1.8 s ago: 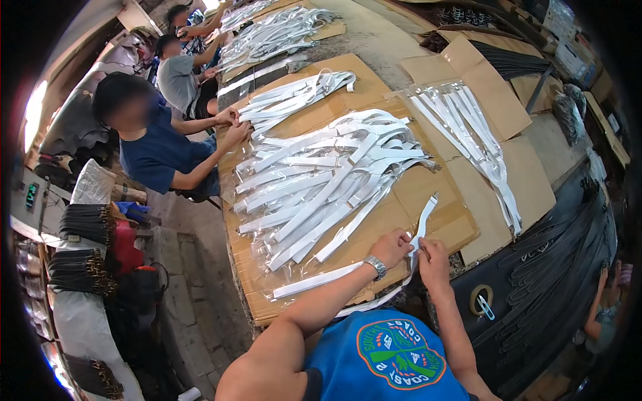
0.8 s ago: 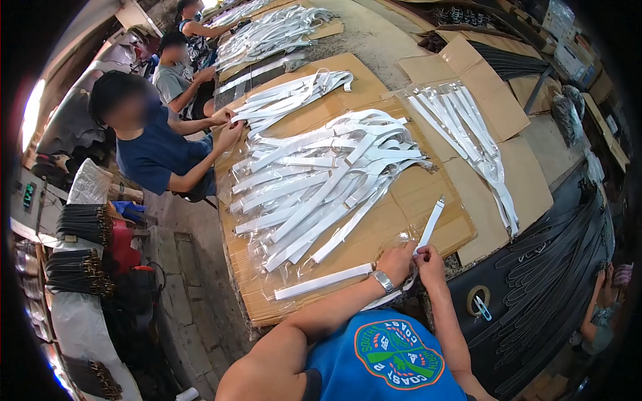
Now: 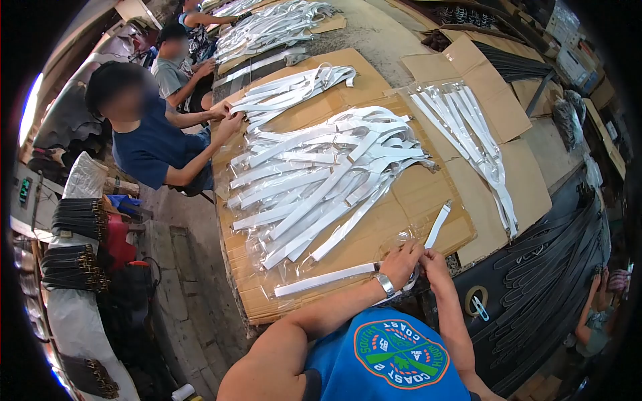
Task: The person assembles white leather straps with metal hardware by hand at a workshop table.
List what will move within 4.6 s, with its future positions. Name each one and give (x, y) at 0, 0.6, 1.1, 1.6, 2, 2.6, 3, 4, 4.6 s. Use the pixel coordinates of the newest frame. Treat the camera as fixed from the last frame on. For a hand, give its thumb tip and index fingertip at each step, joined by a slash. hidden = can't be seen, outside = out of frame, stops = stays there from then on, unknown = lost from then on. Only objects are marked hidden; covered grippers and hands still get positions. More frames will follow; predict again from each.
left hand: (412, 261)/(420, 248) (414, 262)/(421, 250) (415, 261)/(420, 242) (422, 245)/(415, 251) (421, 243)/(414, 250) (416, 256)/(420, 253) (414, 251)/(418, 247) stops

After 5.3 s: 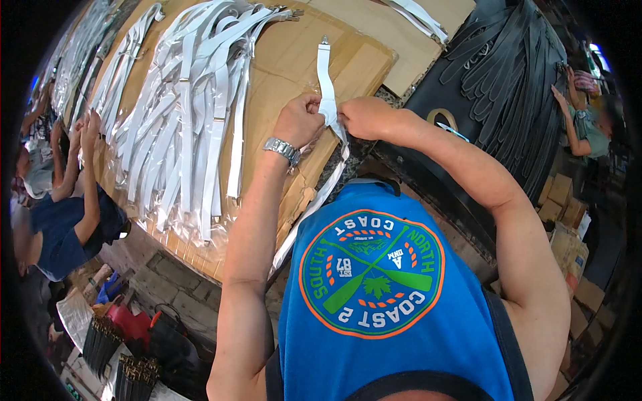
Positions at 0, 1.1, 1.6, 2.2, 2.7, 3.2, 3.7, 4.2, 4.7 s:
white Y-shaped suspender strap with metal clips: (329, 111) (330, 116) (328, 115) (332, 117) (335, 118) (334, 126) stops
left hand: (322, 116)/(321, 104) (324, 122)/(332, 115) (327, 120)/(327, 118) (323, 115)/(324, 113) (329, 130)/(329, 115) (338, 131)/(333, 126) (339, 132)/(335, 127) (336, 130)/(325, 128) (334, 132)/(331, 121)
right hand: (344, 122)/(348, 122) (335, 113)/(338, 111) (339, 111)/(342, 106) (341, 123)/(337, 120) (338, 123)/(337, 125) (337, 128)/(341, 128) (341, 130)/(343, 128) stops

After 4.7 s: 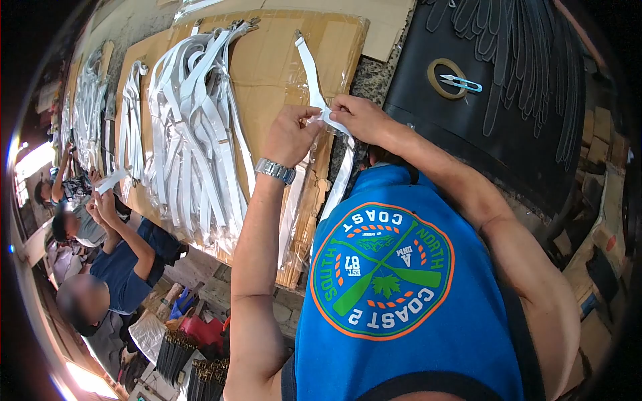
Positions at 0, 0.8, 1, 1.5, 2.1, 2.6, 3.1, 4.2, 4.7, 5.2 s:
left hand: (320, 123)/(315, 113) (323, 117)/(316, 120) (324, 116)/(317, 119) (324, 110)/(319, 116) (314, 118)/(309, 103) (317, 117)/(318, 108) (318, 115)/(317, 109) (316, 119)/(317, 112) (319, 118)/(311, 116) (334, 127)/(331, 113)
right hand: (332, 116)/(337, 112) (331, 117)/(335, 117) (331, 116)/(336, 117) (327, 113)/(326, 104) (331, 111)/(331, 89) (332, 113)/(332, 88) (330, 114)/(327, 90) (332, 121)/(328, 116) (324, 126)/(324, 97) (333, 120)/(334, 94)

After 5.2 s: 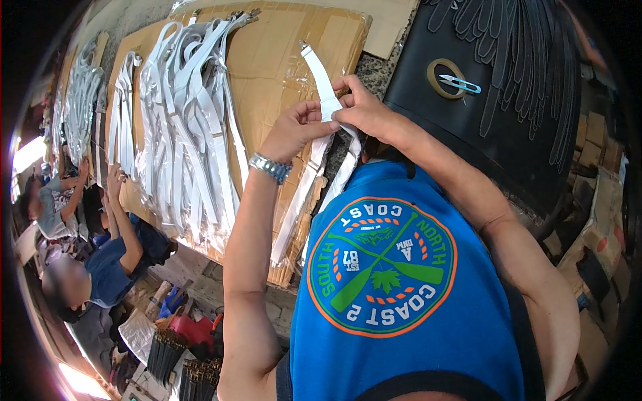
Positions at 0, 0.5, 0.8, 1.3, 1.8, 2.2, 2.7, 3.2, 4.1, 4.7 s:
white Y-shaped suspender strap with metal clips: (331, 110) (329, 107) (329, 104) (316, 104) (316, 104) (314, 104) (311, 104) (313, 104) (320, 105) (323, 105)
left hand: (334, 123)/(331, 108) (329, 121)/(321, 111) (329, 121)/(323, 113) (316, 113)/(307, 106) (314, 113)/(305, 107) (312, 113)/(304, 107) (309, 113)/(303, 107) (310, 112)/(304, 108) (322, 114)/(307, 113) (326, 115)/(310, 114)
right hand: (334, 116)/(334, 89) (334, 113)/(335, 88) (332, 109)/(334, 83) (421, 142)/(419, 138) (454, 167)/(454, 163) (473, 189)/(470, 186) (476, 181)/(473, 181) (473, 183)/(470, 186) (325, 111)/(334, 111) (331, 107)/(339, 107)

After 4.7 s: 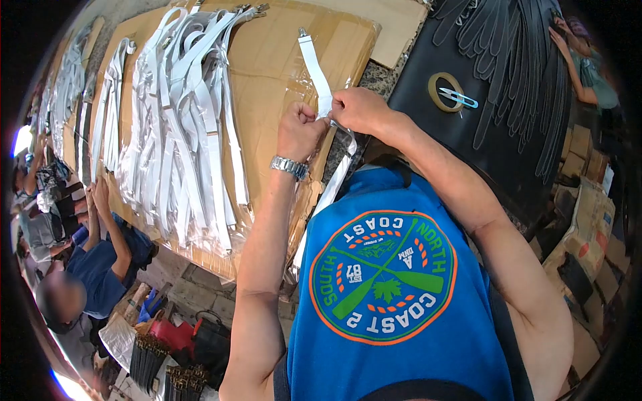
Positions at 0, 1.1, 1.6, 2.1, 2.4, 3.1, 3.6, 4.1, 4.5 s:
white Y-shaped suspender strap with metal clips: (326, 109) (331, 107) (327, 109) (322, 113) (320, 117) (340, 116) (334, 119) (309, 105) (287, 104)
left hand: (329, 120)/(313, 118) (327, 118)/(318, 111) (325, 115)/(322, 111) (325, 126)/(318, 125) (329, 131)/(315, 122) (331, 136)/(326, 129) (318, 126)/(319, 122) (336, 194)/(342, 166) (278, 236)/(277, 231)
right hand: (334, 112)/(342, 113) (333, 114)/(333, 86) (328, 97)/(323, 97) (303, 97)/(319, 92) (312, 105)/(324, 98) (358, 76)/(336, 76) (338, 98)/(327, 90) (310, 76)/(295, 74) (297, 78)/(290, 79)

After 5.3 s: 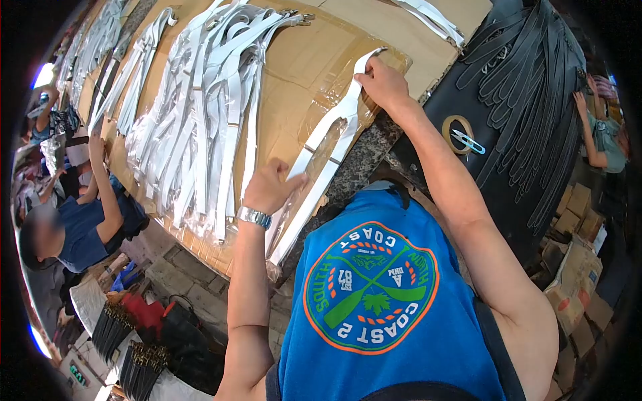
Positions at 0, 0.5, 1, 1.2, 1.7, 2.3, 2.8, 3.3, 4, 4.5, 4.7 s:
white Y-shaped suspender strap with metal clips: (347, 106) (351, 112) (348, 119) (352, 126) (351, 127) (353, 132) (352, 131) (354, 131) stops
left hand: (305, 178)/(282, 174) (335, 132)/(333, 115) (338, 132)/(337, 109) (339, 134)/(338, 112) (347, 134)/(342, 119) (353, 136)/(345, 119) (353, 142)/(343, 134) (355, 143)/(345, 134) (353, 143)/(344, 134) (358, 110)/(352, 111) (359, 113)/(356, 108)
right hand: (359, 76)/(369, 74) (370, 76)/(374, 76) (353, 132)/(352, 120) (354, 133)/(350, 129) (361, 130)/(358, 127) (356, 134)/(357, 133) (355, 132)/(353, 120) (358, 134)/(356, 118) (360, 125)/(360, 128) stops

